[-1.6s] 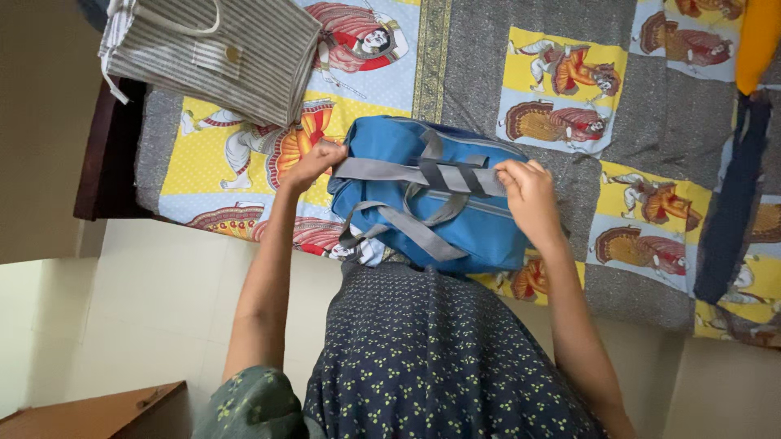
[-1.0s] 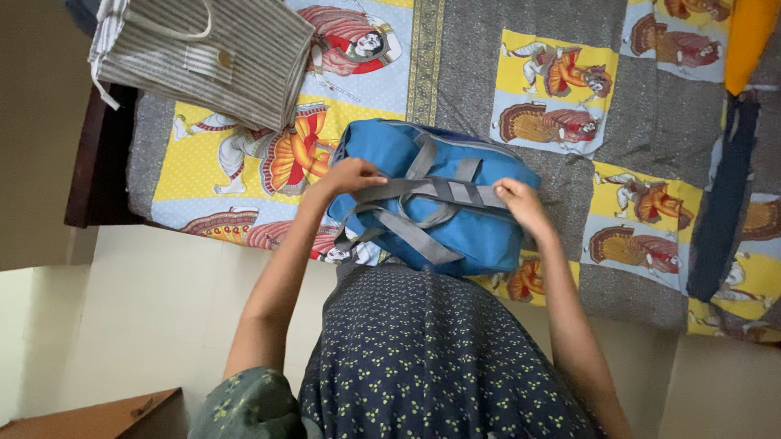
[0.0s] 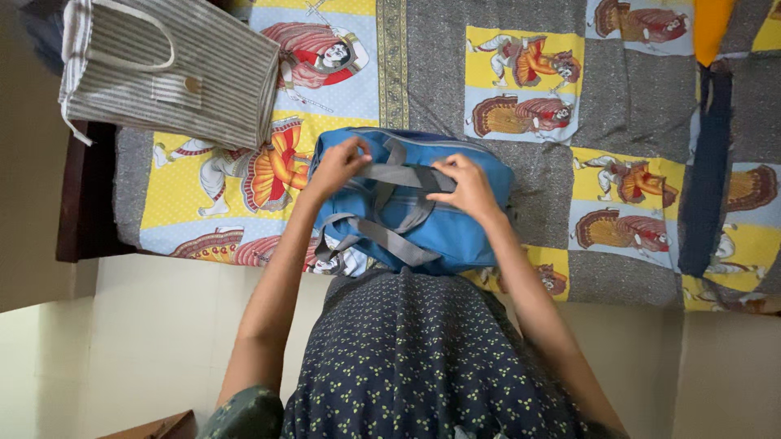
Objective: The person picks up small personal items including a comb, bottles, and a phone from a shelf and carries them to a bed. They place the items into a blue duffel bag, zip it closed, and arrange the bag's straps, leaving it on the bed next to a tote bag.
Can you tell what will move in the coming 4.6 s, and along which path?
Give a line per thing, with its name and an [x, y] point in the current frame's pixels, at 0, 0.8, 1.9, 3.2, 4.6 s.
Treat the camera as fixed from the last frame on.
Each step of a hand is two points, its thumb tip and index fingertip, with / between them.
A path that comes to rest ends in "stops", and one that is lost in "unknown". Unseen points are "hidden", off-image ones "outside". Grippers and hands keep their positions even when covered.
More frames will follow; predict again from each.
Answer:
left hand: [378, 157]/[373, 152] [339, 167]/[337, 148] [316, 200]/[303, 180] [332, 195]/[328, 166] [310, 179]/[307, 187]
right hand: [425, 200]/[431, 164] [436, 160]/[455, 120] [457, 216]/[456, 180] [337, 207]/[326, 193] [348, 185]/[341, 161]

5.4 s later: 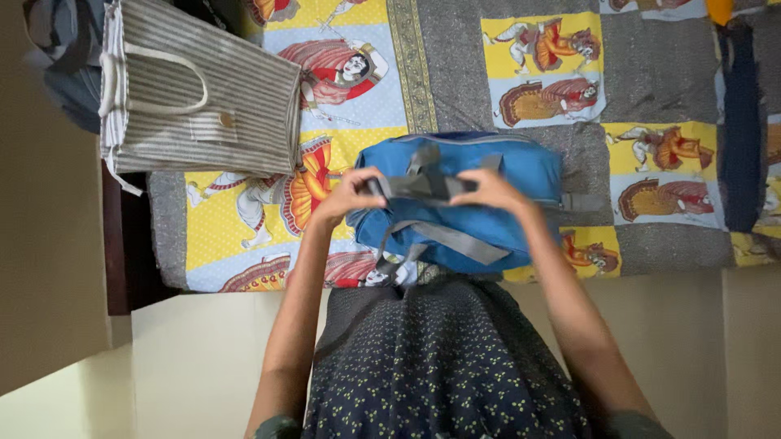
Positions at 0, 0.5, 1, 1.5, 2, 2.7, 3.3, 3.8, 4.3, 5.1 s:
blue duffel bag with grey straps: [458, 201] [465, 205] [462, 193] [456, 196] [455, 192] [450, 193] [391, 84] [293, 37] [303, 45] [291, 50]
left hand: [387, 204]/[388, 189] [395, 173]/[381, 154] [420, 143]/[419, 130] [393, 89]/[388, 90] [395, 199]/[410, 191] [477, 191]/[462, 208] [434, 30]/[431, 48] [292, 13]/[296, 7] [286, 102]/[276, 99] [260, 243]/[258, 238]
right hand: [450, 198]/[452, 176] [487, 159]/[497, 136] [539, 77]/[543, 73] [474, 69]/[480, 52] [439, 261]/[434, 236] [472, 194]/[481, 166] [420, 11]/[434, 30] [270, 0]/[270, 6] [313, 111]/[275, 79] [295, 166]/[274, 133]

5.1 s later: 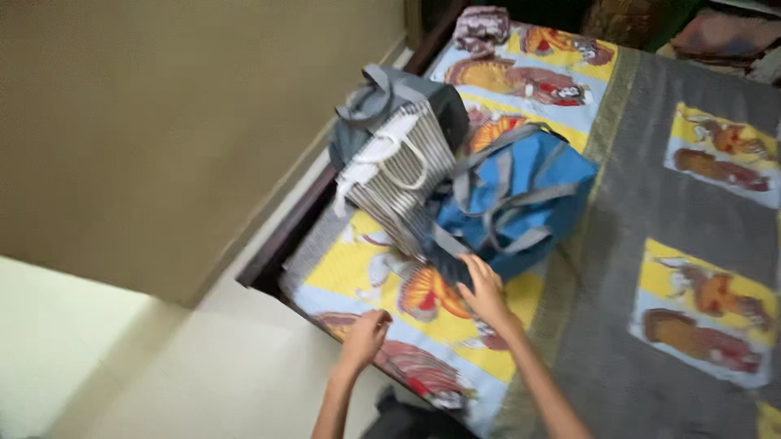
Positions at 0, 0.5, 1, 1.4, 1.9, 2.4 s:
left hand: [389, 322]/[388, 317] [349, 280]/[353, 278] [386, 258]/[389, 254] [435, 259]/[436, 256] [469, 261]/[471, 258] [452, 263]/[460, 255]
right hand: [457, 282]/[460, 251] [497, 255]/[491, 226] [497, 288]/[506, 260] [527, 241]/[541, 234] [503, 232]/[537, 224] [521, 223]/[517, 220]

